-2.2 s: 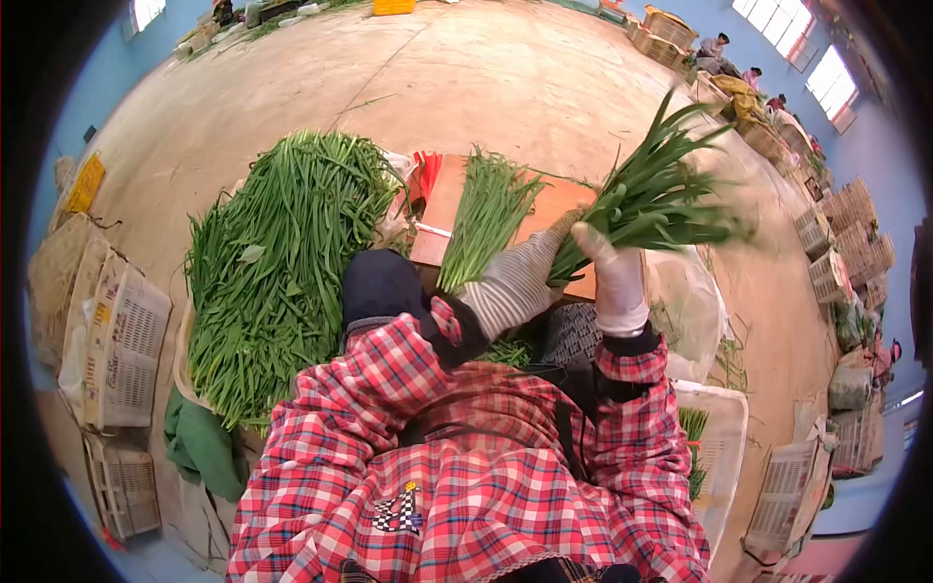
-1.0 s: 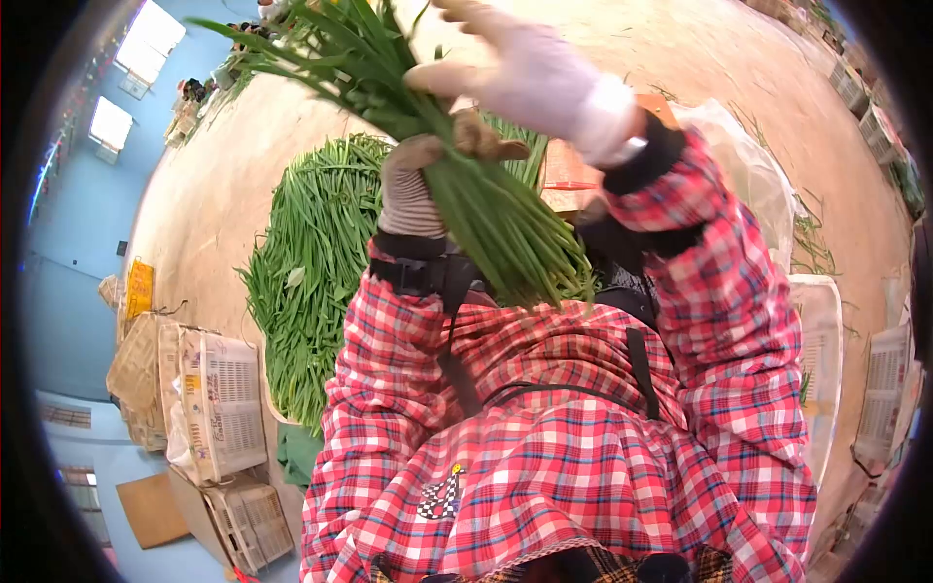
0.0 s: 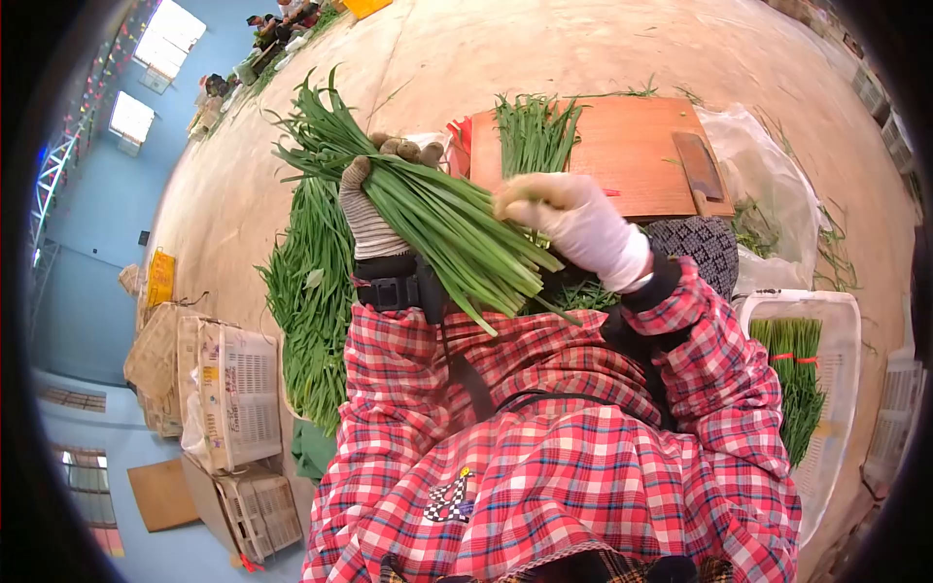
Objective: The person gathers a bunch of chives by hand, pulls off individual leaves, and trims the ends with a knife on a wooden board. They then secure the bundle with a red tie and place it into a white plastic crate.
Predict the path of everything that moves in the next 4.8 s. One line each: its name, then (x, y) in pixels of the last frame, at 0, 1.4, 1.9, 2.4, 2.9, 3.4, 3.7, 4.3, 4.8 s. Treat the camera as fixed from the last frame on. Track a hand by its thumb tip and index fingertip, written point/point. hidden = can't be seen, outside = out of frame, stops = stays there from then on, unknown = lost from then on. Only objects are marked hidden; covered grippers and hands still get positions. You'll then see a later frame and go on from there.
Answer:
bunch of green chives: (415, 201) (435, 214) (421, 206) (413, 197) (429, 206) (425, 201) (432, 204) (431, 207) (421, 213)
left hand: (364, 160)/(379, 140) (372, 192)/(387, 191) (353, 199)/(372, 191) (345, 207)/(366, 196) (353, 210)/(376, 200) (351, 211)/(374, 202) (350, 210)/(373, 202) stops
right hand: (509, 217)/(499, 190) (552, 242)/(556, 192) (615, 297)/(597, 246) (577, 285)/(562, 278) (502, 229)/(490, 248) (516, 221)/(505, 192) (482, 285)/(479, 241) (532, 286)/(544, 311) (613, 294)/(611, 285)

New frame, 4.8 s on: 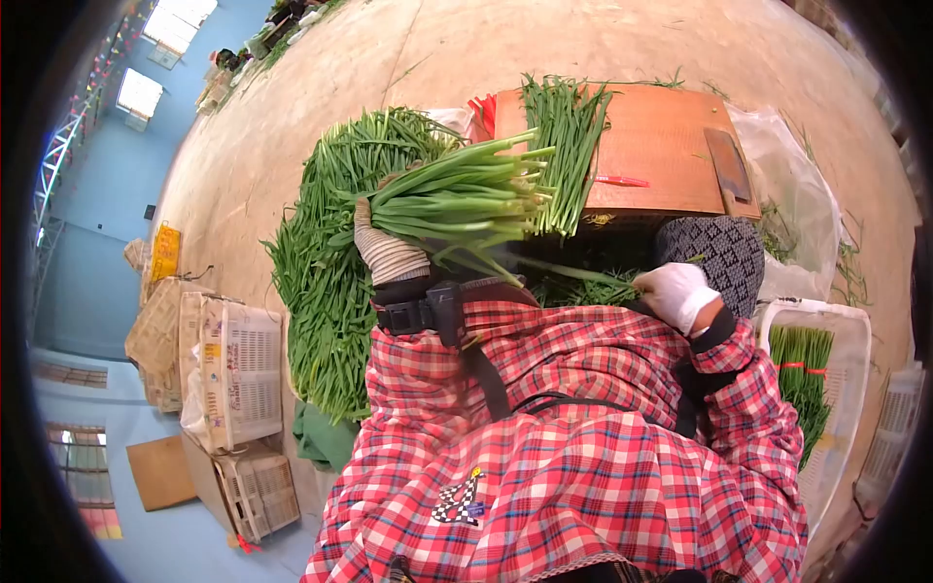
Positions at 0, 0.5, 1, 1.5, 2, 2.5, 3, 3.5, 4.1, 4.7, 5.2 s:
bunch of green chives: (442, 197) (435, 230) (445, 222) (444, 223) (446, 223) (416, 205) (453, 184) (628, 95) (611, 203) (618, 215) (637, 234)
left hand: (359, 195)/(387, 177) (360, 200)/(382, 188) (367, 202)/(388, 190) (363, 204)/(386, 194) (362, 203)/(383, 197) (327, 198)/(350, 188) (421, 130)/(450, 121) (597, 159)/(604, 147) (608, 252)/(627, 234) (611, 274)/(624, 218) (620, 286)/(640, 252)
right hand: (638, 295)/(636, 285) (511, 279)/(500, 253) (543, 249)/(542, 224) (545, 236)/(545, 228) (548, 238)/(543, 228) (659, 247)/(659, 244) (541, 212)/(525, 108) (586, 102)/(578, 72) (566, 336)/(533, 317) (694, 188)/(696, 153) (726, 190)/(722, 180)

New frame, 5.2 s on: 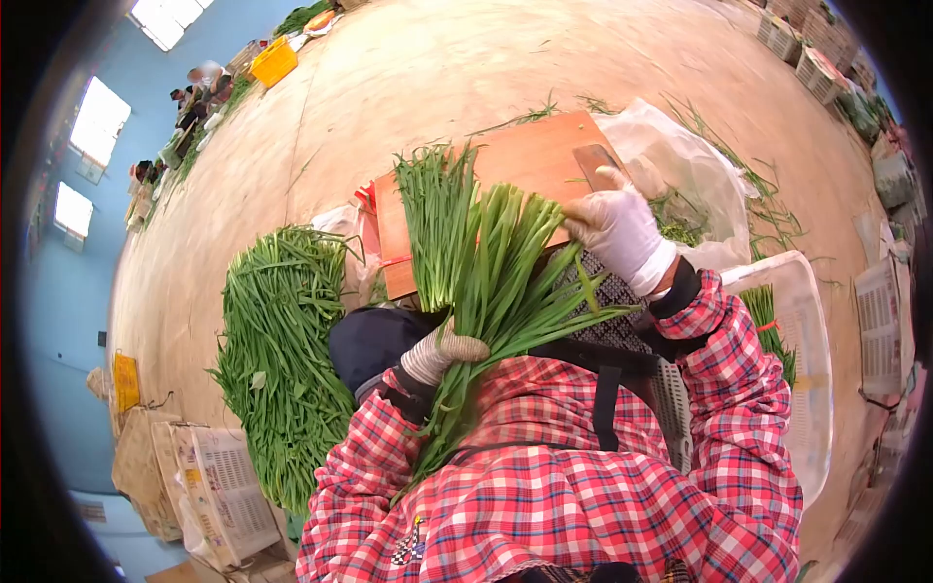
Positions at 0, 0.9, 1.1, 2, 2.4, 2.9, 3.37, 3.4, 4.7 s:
bunch of green chives: (493, 299) (526, 309) (522, 308) (538, 312) (479, 301) (514, 304) (532, 314) (529, 316) (635, 204)
left hand: (486, 353)/(505, 311) (520, 361)/(537, 319) (525, 356)/(539, 313) (528, 366)/(531, 311) (477, 347)/(493, 319) (517, 362)/(499, 293) (524, 369)/(502, 300) (524, 372)/(501, 301) (651, 384)/(665, 349)
right hand: (568, 225)/(563, 216) (635, 198)/(633, 184) (592, 257)/(588, 221) (609, 210)/(606, 203) (660, 189)/(671, 153) (579, 261)/(571, 177) (548, 244)/(542, 223) (548, 242)/(543, 226) (771, 140)/(774, 120)

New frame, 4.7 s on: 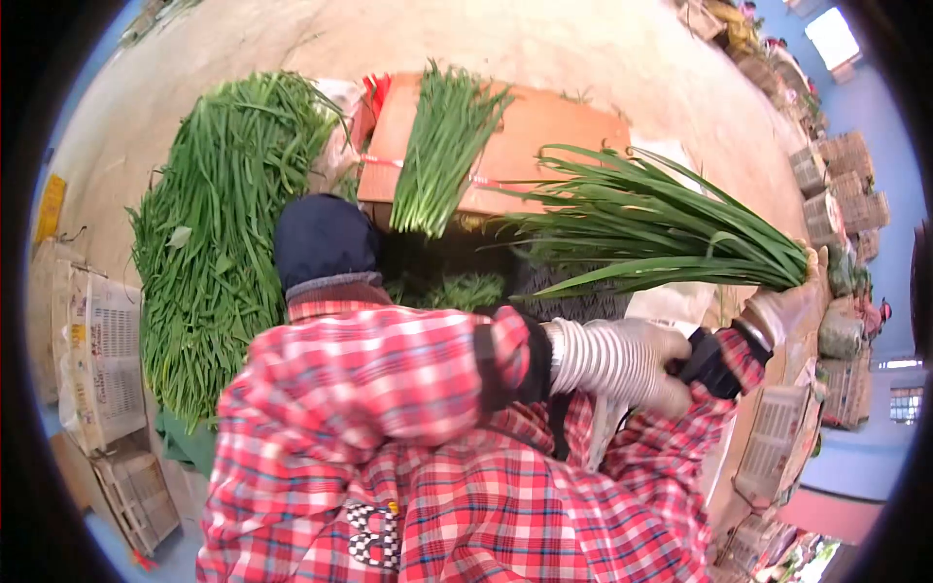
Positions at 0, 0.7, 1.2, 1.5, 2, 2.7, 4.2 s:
bunch of green chives: (671, 233) (533, 109) (568, 237) (563, 236) stops
left hand: (680, 408)/(681, 379) (557, 253)/(576, 239) (521, 341)/(532, 319) (525, 338)/(533, 314) stops
right hand: (812, 259)/(819, 247) (553, 288)/(558, 275) (539, 342)/(533, 339) (617, 259)/(619, 255) (607, 247)/(598, 245) (680, 215)/(678, 219) (625, 210)/(623, 191)

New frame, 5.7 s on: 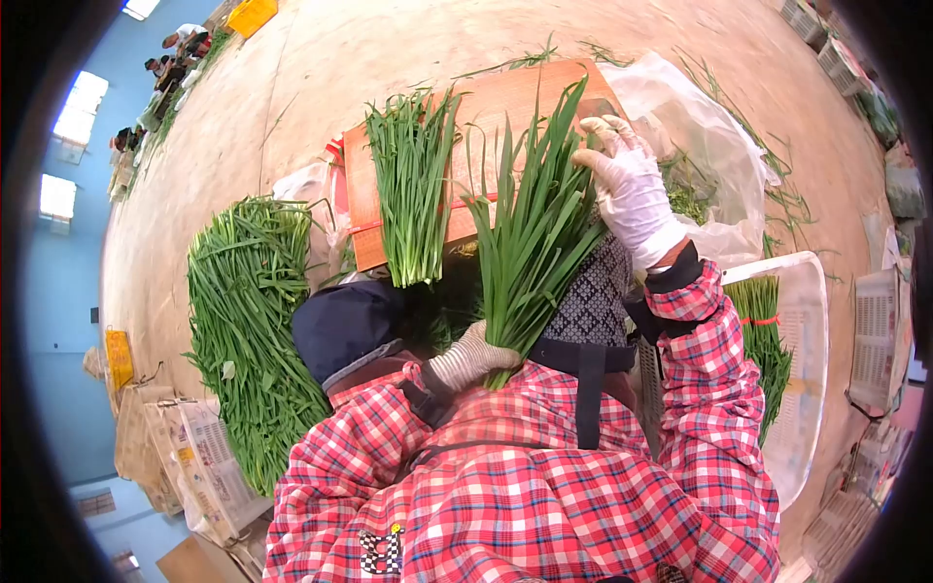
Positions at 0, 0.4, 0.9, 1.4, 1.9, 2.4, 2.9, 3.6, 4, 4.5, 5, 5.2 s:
bunch of green chives: (529, 245) (531, 245) (526, 244) (523, 253) (528, 252) (533, 252) (529, 247) (514, 183) (406, 224) (294, 334) (288, 401) (294, 400)
left hand: (521, 361)/(527, 339) (523, 362)/(530, 333) (517, 361)/(530, 339) (515, 359)/(532, 343) (520, 363)/(534, 339) (524, 367)/(534, 339) (521, 367)/(533, 333) (488, 325)/(458, 247) (420, 378)/(444, 318) (351, 460)/(352, 421) (350, 498)/(344, 468) (353, 497)/(347, 471)
right hand: (597, 174)/(581, 157) (569, 188)/(575, 171) (626, 146)/(622, 138) (591, 222)/(596, 216) (637, 174)/(640, 154) (639, 164)/(634, 156) (681, 181)/(666, 199) (463, 246)/(461, 227) (396, 296)/(389, 276) (356, 404)/(341, 376) (377, 373)/(377, 355) (359, 376)/(358, 355)

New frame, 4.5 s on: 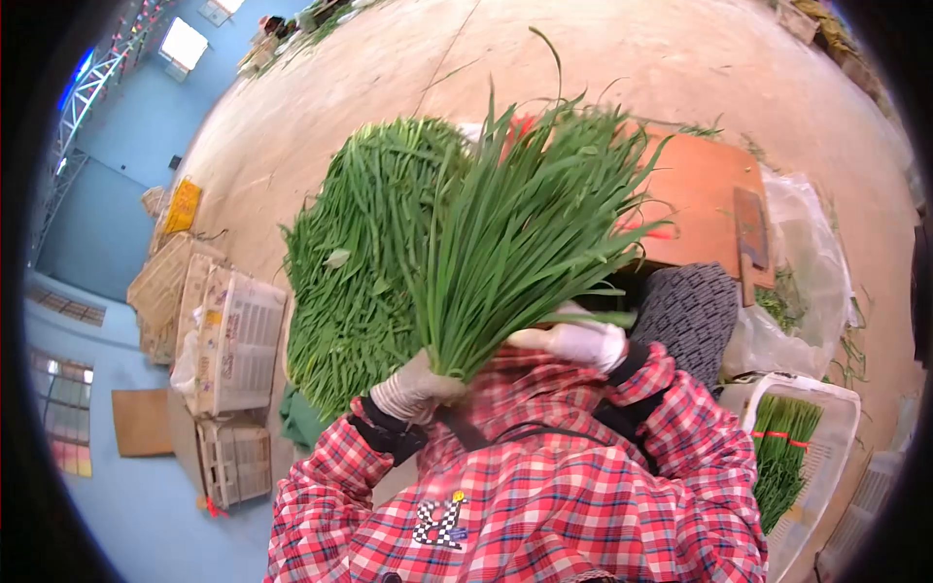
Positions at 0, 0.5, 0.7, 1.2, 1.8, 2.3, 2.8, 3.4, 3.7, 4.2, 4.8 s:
bunch of green chives: (496, 248) (419, 310) (425, 311) (429, 310) (378, 199) (570, 189) (588, 169) (576, 177) stops
left hand: (464, 392)/(479, 357) (415, 432)/(421, 402) (417, 433)/(422, 406) (421, 435)/(423, 410) (400, 349)/(403, 331) (553, 246)/(544, 231) (581, 259)/(574, 243) (544, 235)/(528, 199) (324, 158)/(333, 142) (354, 177)/(347, 180) (372, 163)/(364, 160)
right hand: (513, 339)/(499, 310) (531, 324)/(535, 308) (504, 320)/(511, 302) (513, 329)/(514, 305) (551, 316)/(550, 317) (576, 299)/(576, 300) (534, 229)/(528, 216) (539, 242)/(542, 225) (532, 224)/(524, 203) (465, 267)/(451, 250) (494, 277)/(493, 266)

